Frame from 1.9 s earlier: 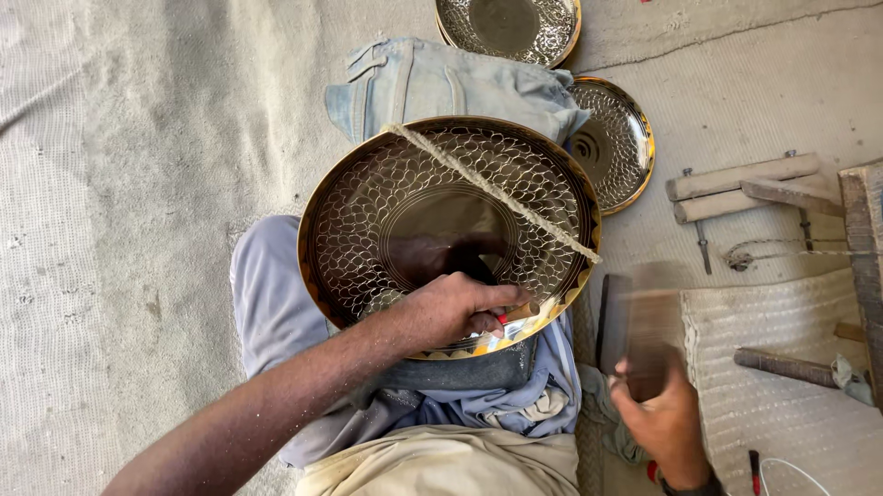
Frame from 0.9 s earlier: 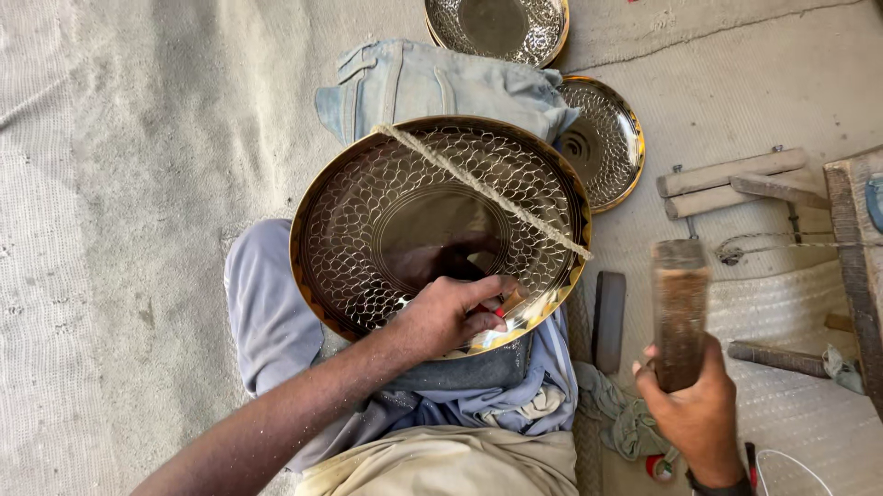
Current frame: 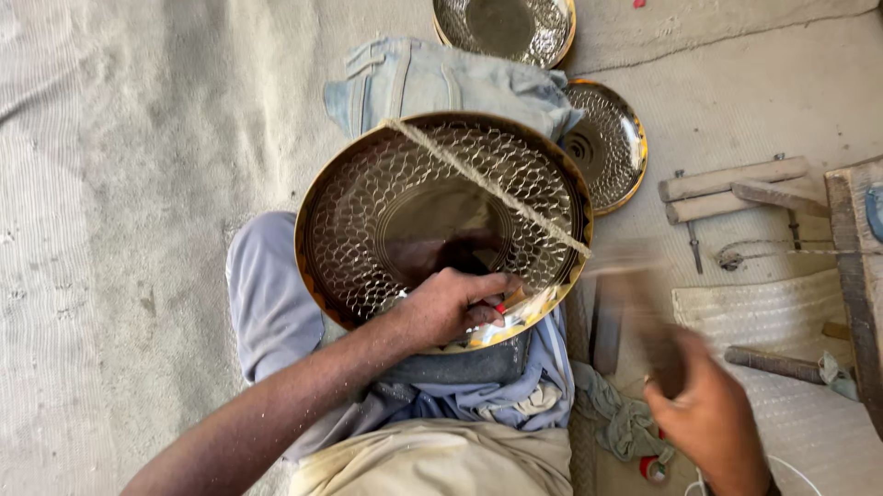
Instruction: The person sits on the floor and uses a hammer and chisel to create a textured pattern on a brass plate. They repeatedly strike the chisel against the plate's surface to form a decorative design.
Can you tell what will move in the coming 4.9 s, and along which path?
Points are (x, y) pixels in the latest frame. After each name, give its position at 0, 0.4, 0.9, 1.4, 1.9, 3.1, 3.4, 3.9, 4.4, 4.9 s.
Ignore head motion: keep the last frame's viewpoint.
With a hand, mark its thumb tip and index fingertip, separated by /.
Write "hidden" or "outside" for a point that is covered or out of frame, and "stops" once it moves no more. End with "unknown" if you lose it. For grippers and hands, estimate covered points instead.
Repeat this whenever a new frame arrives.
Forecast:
wooden mallet stick: (646, 324) (694, 283) (635, 310) (599, 339) hidden (610, 406) (613, 350) (567, 281) (551, 261) (575, 295)
small chisel with red band: (504, 304) (504, 296) (505, 296) (218, 213) (311, 182) (352, 337) (416, 314) (443, 307) (441, 304) (415, 310)
large patterned brass plate: (444, 233) (444, 233) (444, 233) (444, 233) (449, 245) (442, 261) stops
left hand: (500, 324)/(522, 287) (504, 316)/(511, 271) (505, 316)/(515, 272) (241, 217)/(205, 182) (337, 188)/(315, 192) (367, 344)/(353, 311) (437, 322)/(420, 288) (453, 322)/(437, 285) (449, 318)/(437, 284) (435, 314)/(417, 281)
right hand: (647, 382)/(671, 325) (653, 340)/(674, 306) (650, 362)/(667, 289) (581, 375)/(613, 348) (572, 282)/(574, 285) (573, 373)/(589, 347) (594, 375)/(610, 354) (589, 341)/(608, 272) (597, 326)/(586, 249) (616, 355)/(619, 280)

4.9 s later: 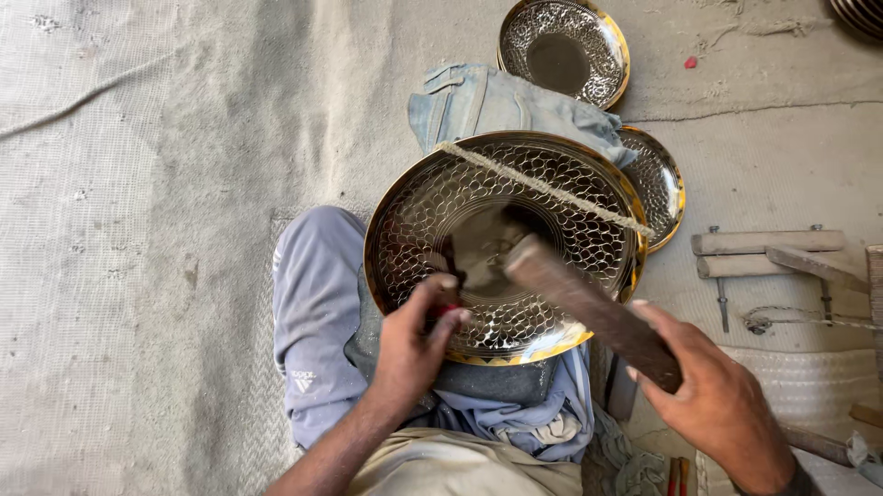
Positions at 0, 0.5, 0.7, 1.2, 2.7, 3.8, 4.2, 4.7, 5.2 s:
wooden mallet stick: (600, 314) (600, 340) (588, 302) (593, 315) (581, 327) (579, 320) (589, 330) (640, 361) (686, 354)
small chisel with red band: (447, 304) (477, 304) (479, 305) (480, 307) (482, 312) (482, 312) (485, 312) (503, 316) (508, 320)
left hand: (466, 311)/(454, 278) (482, 320)/(483, 289) (484, 320)/(485, 286) (484, 322)/(486, 289) (485, 324)/(491, 285) (485, 325)/(494, 286) (484, 330)/(494, 292) (495, 331)/(525, 291) (500, 333)/(529, 300)
right hand: (632, 377)/(645, 304) (635, 381)/(641, 320) (631, 365)/(633, 293) (647, 373)/(640, 296) (621, 376)/(624, 308) (638, 370)/(632, 314) (635, 395)/(646, 332) (594, 411)/(627, 382) (627, 391)/(649, 371)

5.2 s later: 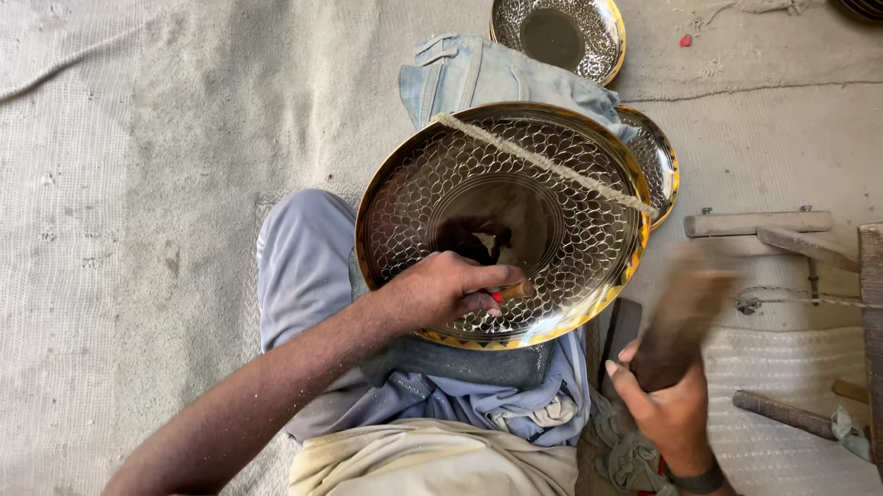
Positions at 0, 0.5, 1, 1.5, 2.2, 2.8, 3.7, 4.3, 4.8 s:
wooden mallet stick: (679, 324) (600, 326) (647, 329) (627, 333) (657, 308) (688, 304) (595, 316) (604, 303) (594, 317)
small chisel with red band: (502, 295) (501, 291) (500, 294) (493, 278) (501, 285) stops
right hand: (620, 363)/(642, 342) (627, 383)/(643, 336) (619, 364)/(646, 330) (607, 383)/(639, 340) (626, 347)/(652, 315) (638, 350)/(673, 313) (634, 374)/(649, 321) (644, 370)/(658, 316) (628, 362)/(639, 316)

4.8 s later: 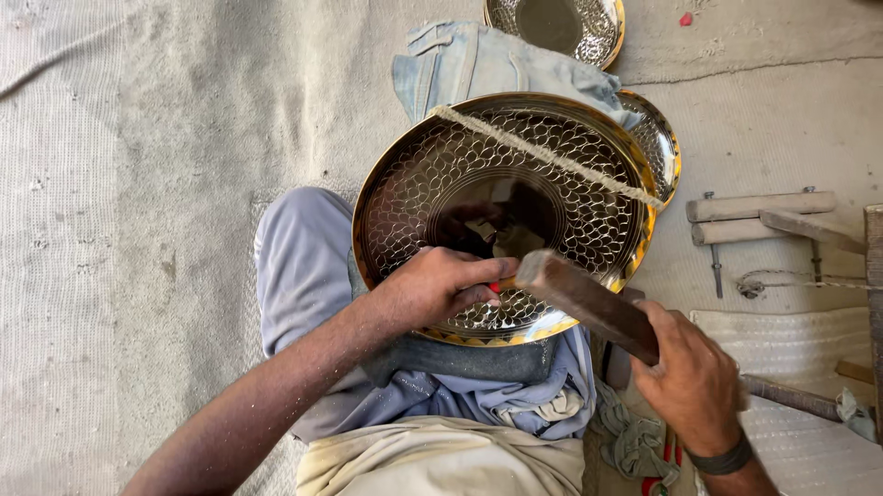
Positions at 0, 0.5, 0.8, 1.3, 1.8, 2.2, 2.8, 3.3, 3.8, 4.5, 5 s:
wooden mallet stick: (597, 309) (665, 303) (594, 311) (649, 313) (618, 323) (655, 312) (677, 316) (585, 322) (618, 318) (671, 313) (624, 309)
left hand: (496, 299)/(518, 262) (493, 301)/(518, 266) (493, 302)/(519, 268) (487, 305)/(521, 273) (484, 297)/(521, 269) (492, 300)/(521, 267) (488, 304)/(519, 270) (485, 302)/(517, 270) (484, 298)/(517, 270) stops
right hand: (633, 354)/(644, 307) (632, 344)/(660, 307) (626, 361)/(638, 315) (621, 361)/(654, 321) (622, 372)/(649, 318) (619, 351)/(648, 319) (616, 360)/(641, 339) (612, 377)/(631, 331) (612, 368)/(641, 331) (617, 359)/(646, 330) (606, 355)/(633, 309)

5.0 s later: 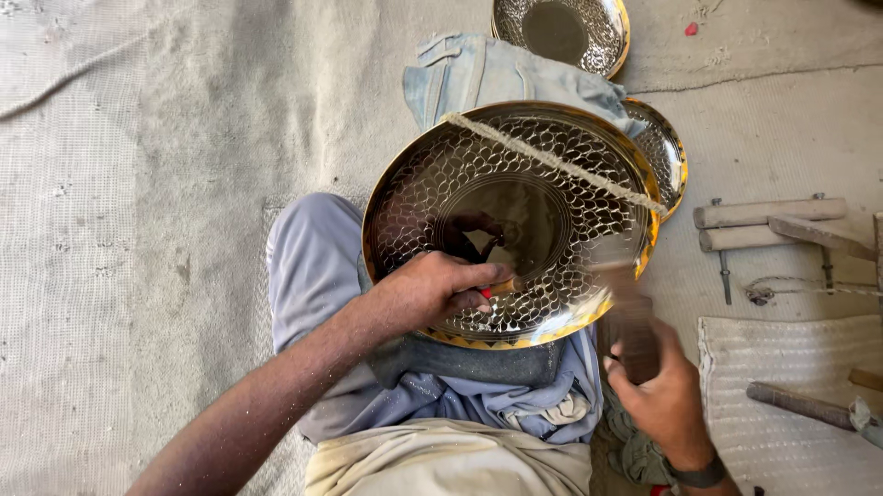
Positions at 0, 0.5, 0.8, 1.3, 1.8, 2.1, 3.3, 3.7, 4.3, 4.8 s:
wooden mallet stick: (629, 314) (579, 321) (724, 322) (658, 309) (605, 316) (650, 313) (580, 325) (586, 314) (591, 320) (589, 323)
small chisel with red band: (490, 292) (488, 288) (489, 291) (491, 291) (490, 295) (489, 293) (491, 294) (490, 294) (490, 288) (425, 243)
left hand: (483, 303)/(509, 269) (479, 303)/(505, 273) (483, 309)/(503, 270) (482, 307)/(506, 272) (479, 309)/(506, 274) (480, 308)/(506, 276) (482, 311)/(503, 275) (482, 310)/(503, 276) (482, 302)/(504, 272) (439, 261)/(436, 224)
right hand: (611, 360)/(638, 314) (602, 378)/(625, 329) (623, 358)/(657, 324) (612, 359)/(635, 331) (615, 365)/(642, 315) (615, 370)/(643, 320) (615, 385)/(631, 328) (617, 375)/(631, 320) (605, 374)/(632, 319) (567, 376)/(598, 327)

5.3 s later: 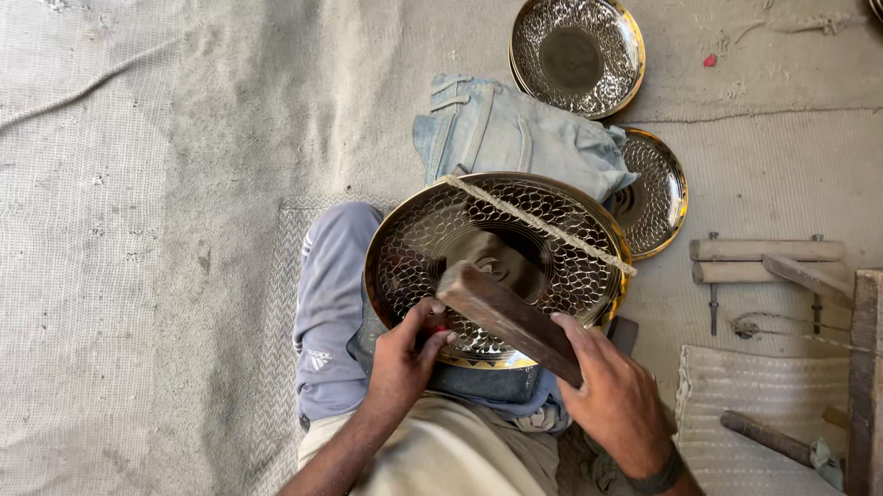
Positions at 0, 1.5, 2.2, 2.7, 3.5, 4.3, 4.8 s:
wooden mallet stick: (517, 324) (552, 282) (532, 298) (525, 306) (530, 303) (524, 289) (515, 308)
small chisel with red band: (437, 327) (437, 322) (436, 320) (437, 320) (428, 317) (428, 307) (431, 317)
right hand: (558, 372)/(563, 313) (576, 346)/(586, 288) (572, 356)/(577, 289) (570, 359)/(572, 294) (567, 362)/(580, 296) (568, 346)/(573, 278) (570, 356)/(557, 282)

